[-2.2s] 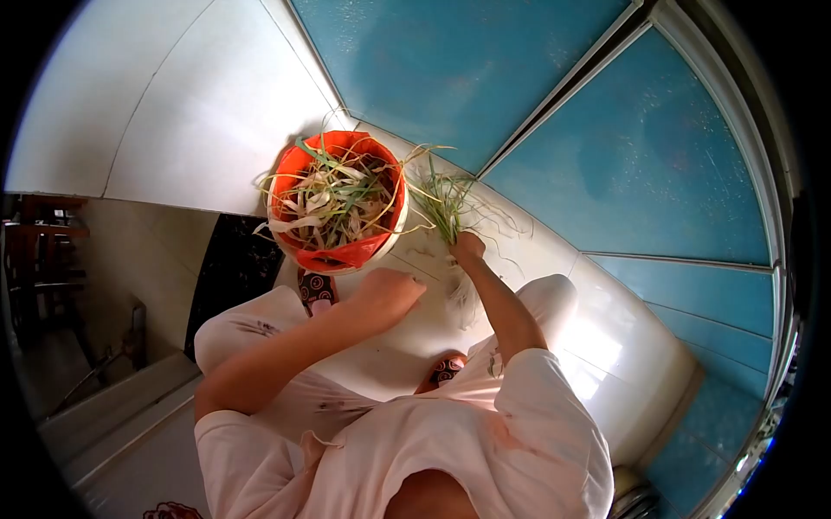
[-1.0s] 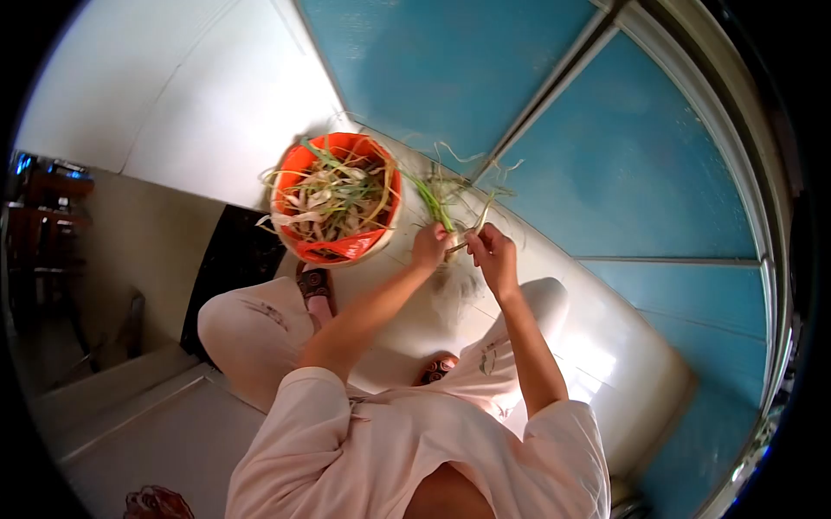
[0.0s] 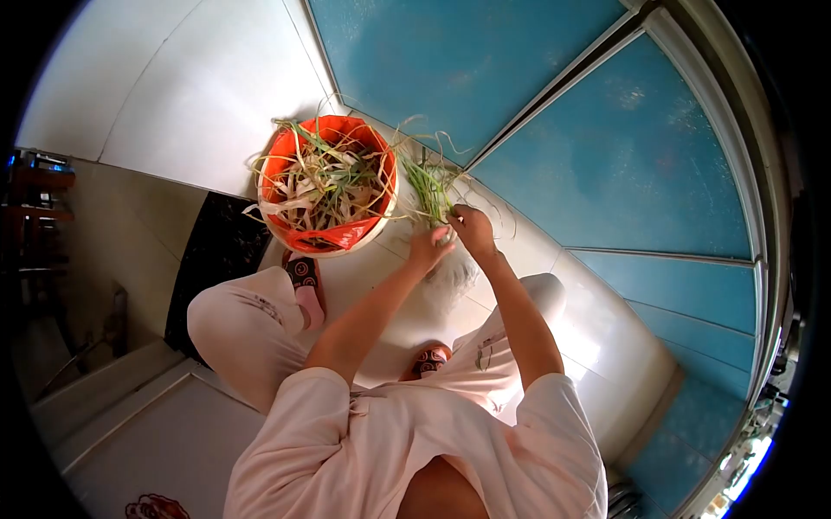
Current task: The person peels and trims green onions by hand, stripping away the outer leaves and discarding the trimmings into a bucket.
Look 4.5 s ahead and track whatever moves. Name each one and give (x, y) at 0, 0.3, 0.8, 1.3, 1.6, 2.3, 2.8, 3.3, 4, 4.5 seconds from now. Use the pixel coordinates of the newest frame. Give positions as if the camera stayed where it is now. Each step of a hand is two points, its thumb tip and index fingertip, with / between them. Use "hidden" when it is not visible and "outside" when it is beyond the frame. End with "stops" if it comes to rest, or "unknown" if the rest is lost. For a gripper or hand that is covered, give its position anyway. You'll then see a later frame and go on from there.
bunch of green onions in a plastic bag: (439, 226) (444, 235) (433, 233) (409, 247) stops
green onion with long leaves: (443, 208) (456, 199) (468, 177) (358, 61) (322, 78) (298, 108) (315, 111) (325, 108) (357, 86) (339, 94)
left hand: (451, 245)/(447, 233) (444, 270)/(440, 257) (435, 277)/(433, 267) (355, 175)/(355, 173) (317, 129)/(316, 125) (304, 125)/(304, 124) (315, 127)/(315, 126) (325, 134)/(324, 134) (330, 159)/(320, 135) (317, 158)/(318, 156)
right hand: (449, 217)/(454, 215) (452, 209)/(459, 209) (460, 189)/(472, 190) (346, 70)/(344, 94) (308, 98)/(308, 107) (330, 138)/(330, 136) (346, 137)/(343, 128) (330, 122)/(333, 122) (344, 91)/(348, 99) (322, 109)/(326, 117)

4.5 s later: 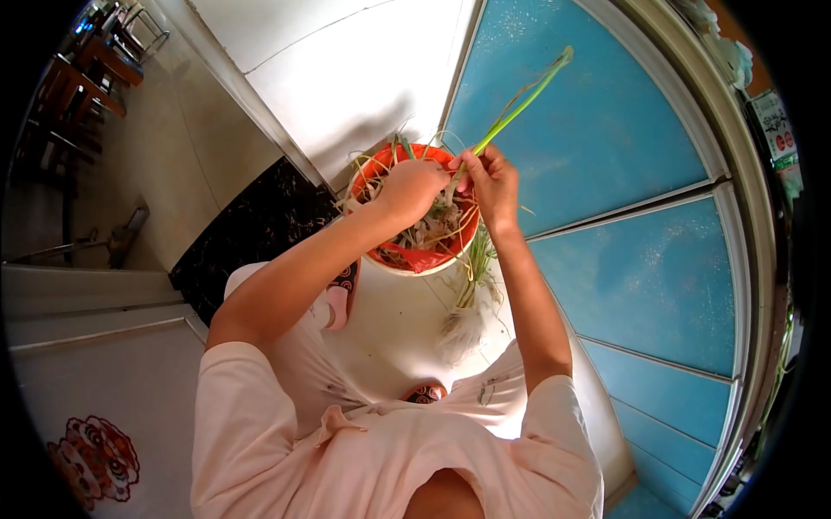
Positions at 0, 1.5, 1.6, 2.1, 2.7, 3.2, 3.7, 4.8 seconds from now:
green onion with long leaves: (480, 145) (512, 205) (509, 206) (471, 251) (473, 245) (474, 241) (470, 238) (473, 278)
left hand: (435, 187)/(437, 186) (440, 210)/(441, 202) (441, 214)/(438, 210) (420, 207)/(421, 207) (437, 201)/(446, 194) (438, 199)/(437, 195) (445, 190)/(439, 203) (405, 183)/(394, 194)
right hand: (466, 152)/(464, 159) (519, 233)/(512, 227) (501, 248)/(514, 229) (460, 246)/(465, 242) (469, 242)/(474, 242) (464, 234)/(472, 236) (460, 227)/(465, 232) (456, 264)/(464, 269)

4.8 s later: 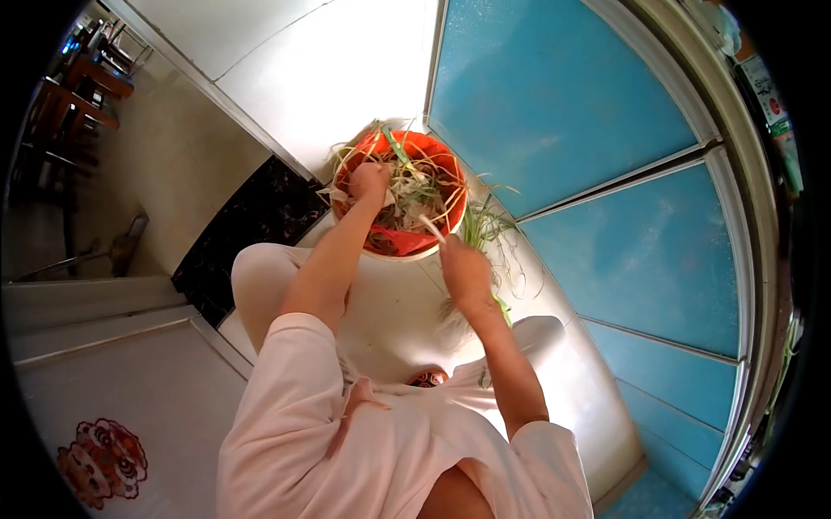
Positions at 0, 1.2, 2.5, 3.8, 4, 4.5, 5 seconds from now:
green onion with long leaves: (460, 261) (460, 217) (506, 106) (662, 124) hidden hidden hidden
left hand: (390, 170)/(381, 182) (424, 173)/(420, 175) (469, 159)/(466, 159) (453, 133)/(455, 148) (431, 132)/(429, 150) (426, 186)/(417, 178) (443, 197)/(449, 174)
right hand: (441, 247)/(450, 252) (448, 203)/(455, 208) (506, 47)/(480, 56) (718, 86)/(689, 64) unknown

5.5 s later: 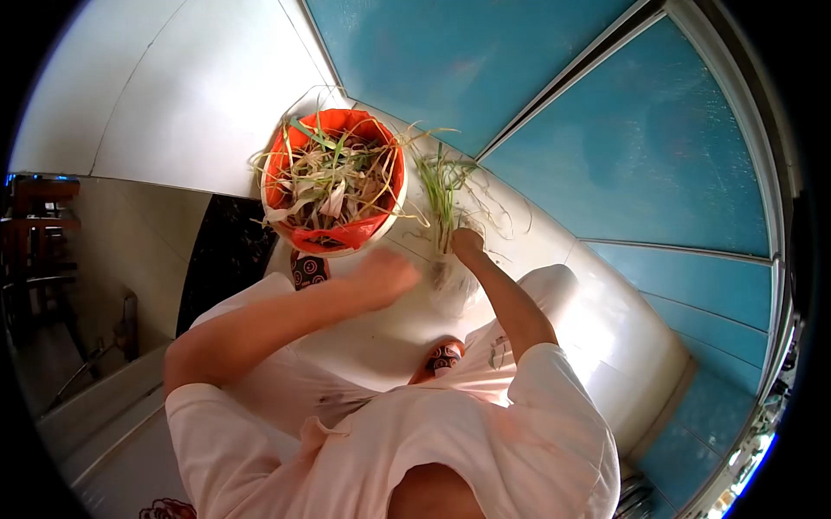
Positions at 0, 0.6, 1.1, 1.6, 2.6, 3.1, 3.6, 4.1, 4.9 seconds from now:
slender green onion with forked leaves: hidden (454, 221) (470, 215) (333, 82) (353, 85) (351, 91) (362, 75) (328, 99) (342, 92)
left hand: (403, 284)/(397, 282) (431, 264)/(427, 264) (426, 257)/(422, 248) (329, 111)/(329, 111) (336, 129)/(332, 129) (321, 125)/(321, 133) (296, 154)/(293, 152) (324, 127)/(322, 127) (312, 117)/(315, 120)
right hand: (451, 239)/(454, 239) (445, 229)/(450, 232) (468, 238)/(479, 238) (327, 136)/(337, 124) (347, 98)/(353, 110) (334, 98)/(338, 114) (354, 80)/(357, 94) (320, 105)/(328, 112) (341, 90)/(342, 92)

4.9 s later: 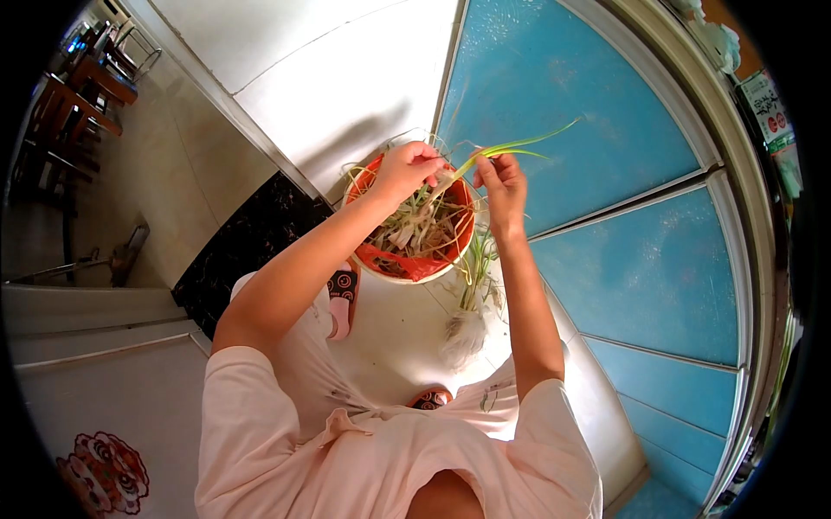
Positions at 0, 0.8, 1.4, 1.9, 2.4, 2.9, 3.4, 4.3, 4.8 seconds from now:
slender green onion with forked leaves: (475, 157) (477, 163) (480, 168) (472, 178) (519, 185) (498, 191) (474, 235) (460, 243) (477, 256)
left hand: (442, 163)/(440, 166) (456, 166)/(460, 151) (440, 146)/(446, 133) (445, 143)/(455, 138) (418, 160)/(421, 153) (443, 205)/(447, 202) (444, 212)/(442, 213) (438, 204)/(424, 199) (397, 197)/(399, 194)
right hand: (479, 157)/(478, 159) (472, 164)/(464, 161) (473, 164)/(458, 166) (463, 175)/(466, 185) (522, 160)/(503, 175) (540, 176)/(525, 176) (463, 233)/(466, 228) (450, 232)/(450, 238) (472, 250)/(466, 259)

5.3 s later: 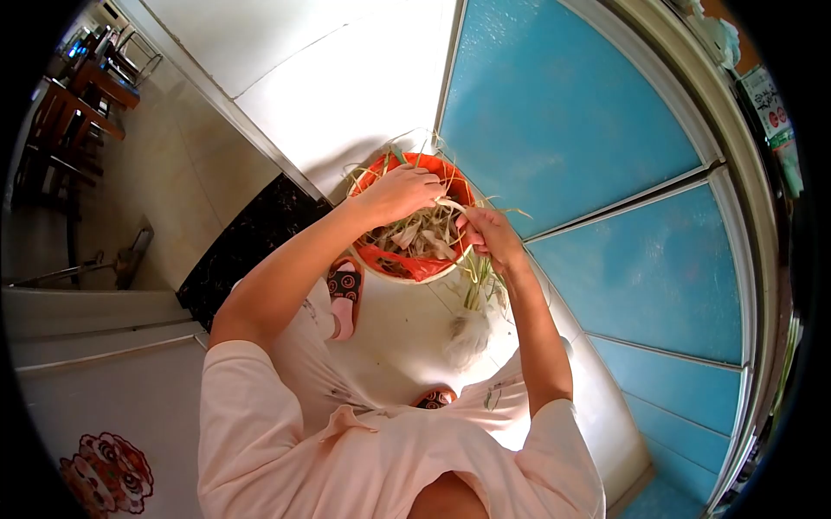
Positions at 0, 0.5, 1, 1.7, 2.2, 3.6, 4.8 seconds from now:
slender green onion with forked leaves: (478, 232) (479, 226) (470, 234) (462, 240) (498, 230) hidden hidden
left hand: (433, 206)/(438, 195) (439, 193)/(432, 187) (446, 203)/(440, 196) (406, 203)/(404, 201) (483, 205)/(483, 222) (465, 208)/(437, 207) (453, 244)/(437, 237)
right hand: (471, 209)/(462, 226) (473, 198)/(462, 213) (472, 211)/(458, 224) (471, 213)/(456, 221) (521, 186)/(507, 189) (537, 288)/(541, 276) (516, 279)/(517, 277)

